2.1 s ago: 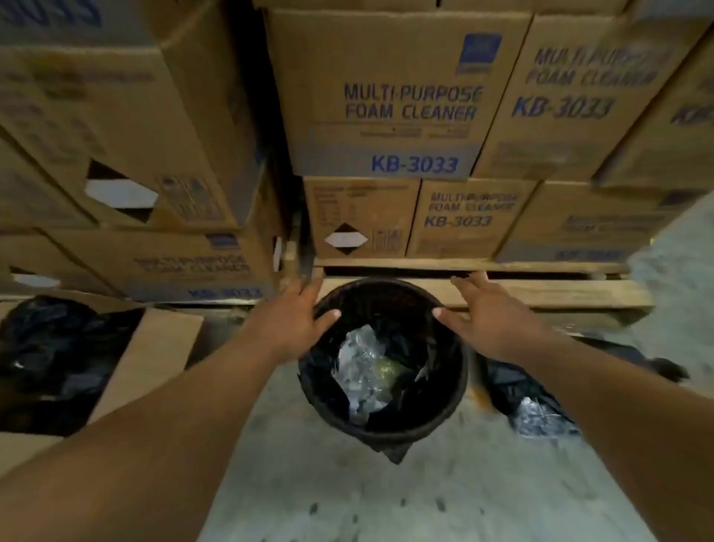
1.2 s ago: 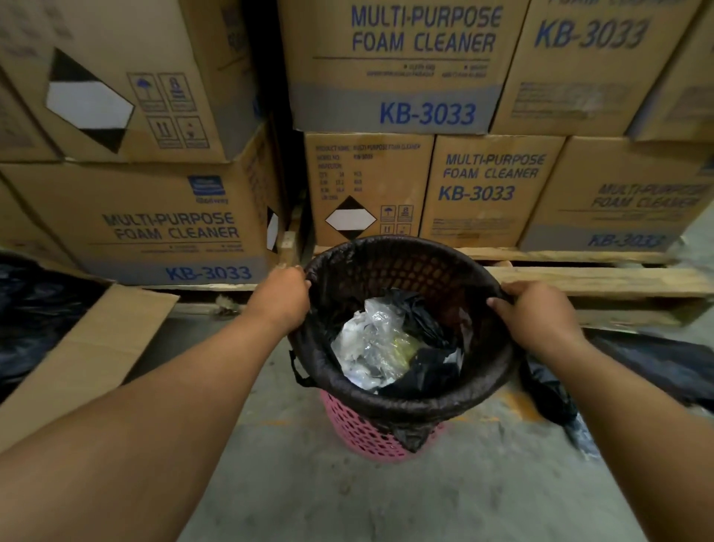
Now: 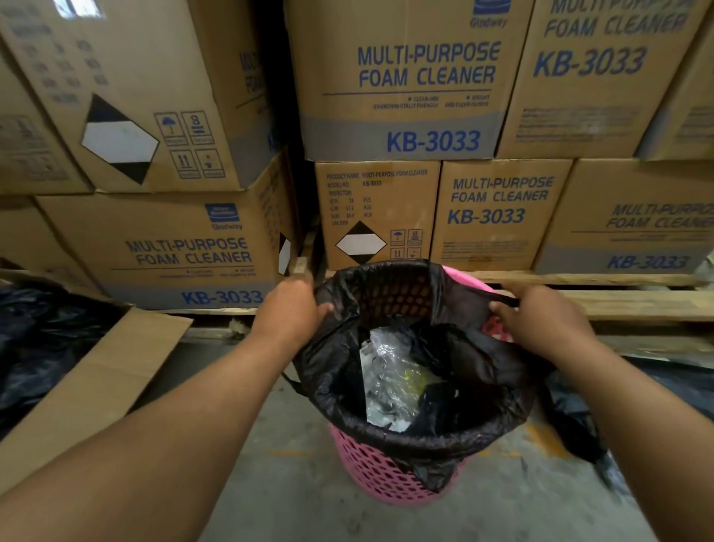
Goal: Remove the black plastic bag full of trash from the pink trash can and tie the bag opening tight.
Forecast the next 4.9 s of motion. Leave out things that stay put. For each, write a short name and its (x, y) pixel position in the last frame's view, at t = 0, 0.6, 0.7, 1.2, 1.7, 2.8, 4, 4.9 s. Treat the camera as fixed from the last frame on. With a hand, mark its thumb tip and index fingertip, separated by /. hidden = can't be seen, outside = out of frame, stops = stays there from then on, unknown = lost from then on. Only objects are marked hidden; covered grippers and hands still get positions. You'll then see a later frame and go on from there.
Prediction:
black plastic bag full of trash: (415, 367) (418, 368) (415, 369) (408, 371) (419, 368) (411, 387) (435, 363) (427, 376)
left hand: (328, 300)/(312, 287) (329, 317)/(327, 320) (320, 313)/(317, 301) (281, 327)/(264, 325) (366, 156)/(354, 173) (429, 203)/(431, 206) (434, 264)/(426, 269) (408, 266)/(401, 271)
right hand: (491, 305)/(498, 291) (463, 289)/(476, 291) (467, 291)/(480, 289) (520, 298)/(541, 305) (499, 181)/(503, 199) (393, 275)/(385, 271) (438, 231)/(452, 257) (435, 280)/(446, 307)

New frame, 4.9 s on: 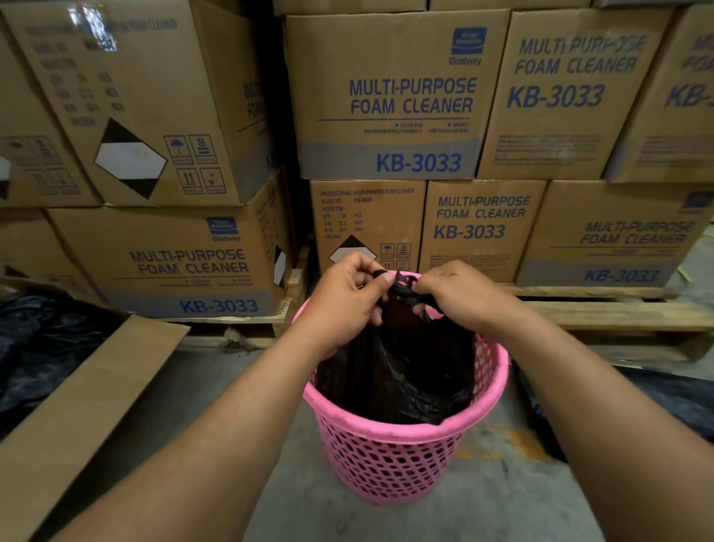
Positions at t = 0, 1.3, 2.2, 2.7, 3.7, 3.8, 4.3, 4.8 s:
black plastic bag full of trash: (402, 367) (392, 361) (392, 363) (383, 350) (388, 357) (387, 355) (384, 349) (389, 354)
left hand: (389, 273)/(382, 277) (376, 272)/(373, 275) (372, 274)/(373, 283) (368, 198)/(364, 206) (335, 174)/(336, 178) (363, 167)/(364, 168) (417, 184)/(413, 188) (403, 154)/(387, 144)
right hand: (413, 286)/(421, 308) (407, 311)/(400, 294) (410, 299)/(406, 286) (419, 201)/(419, 208) (459, 178)/(479, 190) (434, 167)/(447, 172) (421, 112)/(411, 96) (418, 240)/(417, 226)

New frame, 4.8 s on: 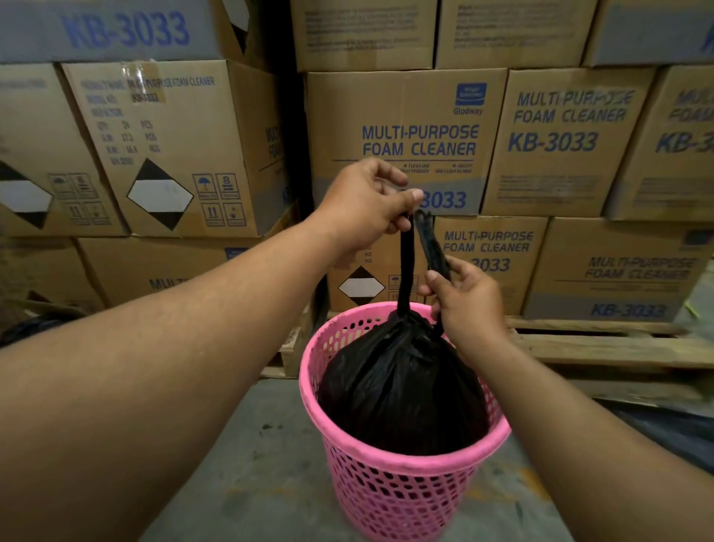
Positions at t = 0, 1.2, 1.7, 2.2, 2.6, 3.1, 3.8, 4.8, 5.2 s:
black plastic bag full of trash: (402, 382) (404, 383) (401, 386) (401, 388) (401, 386) (399, 409) (402, 400) (408, 443) (407, 442)
left hand: (416, 196)/(401, 187) (407, 268)/(415, 280) (409, 279)/(406, 298) (402, 284)/(400, 302) (402, 277)/(401, 286) (338, 333)/(330, 344) (397, 266)/(393, 265) (379, 281)/(376, 282) (342, 270)/(340, 272)
right hand: (429, 272)/(428, 260) (426, 254)/(424, 268) (420, 283)/(417, 277) (431, 292)/(413, 278) (425, 278)/(423, 278) (458, 368)/(461, 369) (399, 298)/(392, 290) (396, 263)/(400, 269) (406, 248)/(421, 252)

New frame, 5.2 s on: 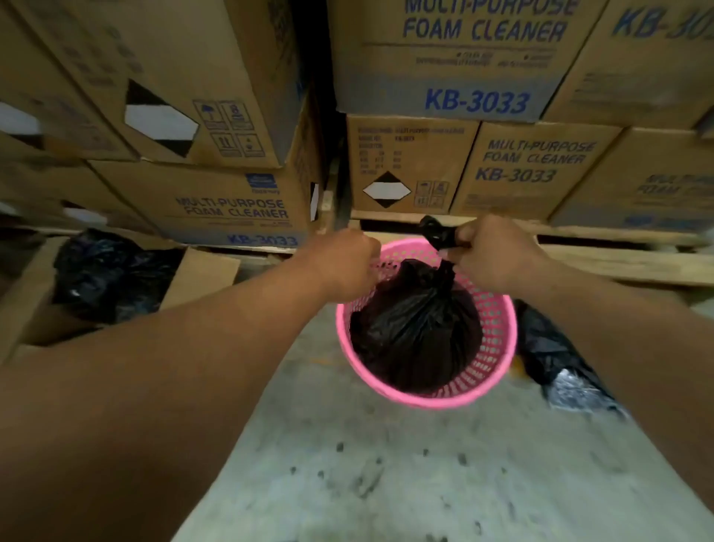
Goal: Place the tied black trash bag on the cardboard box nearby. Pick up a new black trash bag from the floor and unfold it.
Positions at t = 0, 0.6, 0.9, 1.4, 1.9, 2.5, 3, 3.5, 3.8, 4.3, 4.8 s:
black plastic bag full of trash: (417, 326) (391, 200) (237, 234) (86, 301) (116, 331) (116, 331) (116, 331) (116, 331) (116, 331) hidden hidden
empty black trash bag: (552, 349) (552, 349) (552, 349) (552, 349) (552, 349) (552, 349) (552, 349) (552, 349) (552, 349) (552, 349) (573, 344)

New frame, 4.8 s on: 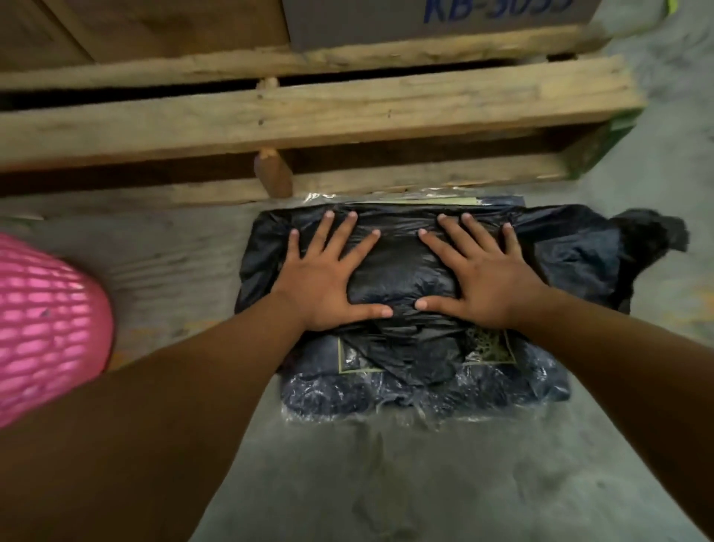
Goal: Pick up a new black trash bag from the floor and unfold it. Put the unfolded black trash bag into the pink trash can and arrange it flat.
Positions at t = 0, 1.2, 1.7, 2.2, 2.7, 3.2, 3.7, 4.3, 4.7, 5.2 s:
empty black trash bag: (418, 279) (414, 299) (386, 262) (419, 30) outside outside outside outside outside outside
left hand: (391, 311)/(375, 226) (371, 295)/(365, 230) (314, 223)/(319, 203) outside unknown
right hand: (417, 301)/(423, 226) (439, 282)/(436, 227) (435, 220)/(416, 178) outside unknown

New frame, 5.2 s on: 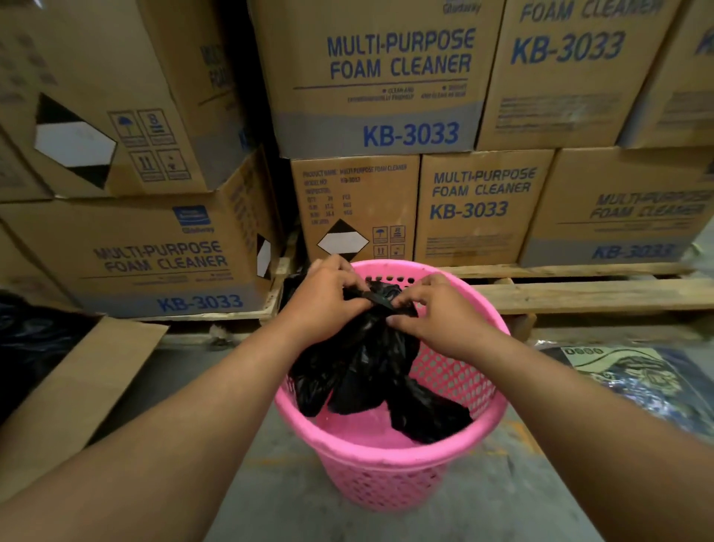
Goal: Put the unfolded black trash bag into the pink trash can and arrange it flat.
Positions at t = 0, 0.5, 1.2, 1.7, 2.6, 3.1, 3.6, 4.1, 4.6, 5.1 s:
empty black trash bag: (374, 360) (397, 338) (417, 335) (410, 314) (390, 321) (382, 311) (387, 317) (413, 338) (403, 325) (392, 327)
left hand: (375, 299)/(372, 298) (362, 290)/(384, 290) (407, 309)/(385, 261) (385, 304)/(386, 238) (353, 332)/(345, 272) (459, 381)/(440, 398) (460, 385)/(467, 373) (441, 324)/(439, 260) (387, 315)/(394, 257) (363, 322)/(373, 254)
right hand: (387, 321)/(390, 307) (432, 282)/(427, 281) (469, 284)/(452, 276) (467, 268)/(452, 269) (437, 310)/(443, 297) (436, 317)/(444, 296) (441, 304)/(444, 272) (456, 321)/(446, 289) (460, 316)/(446, 277) (427, 284)/(427, 258)

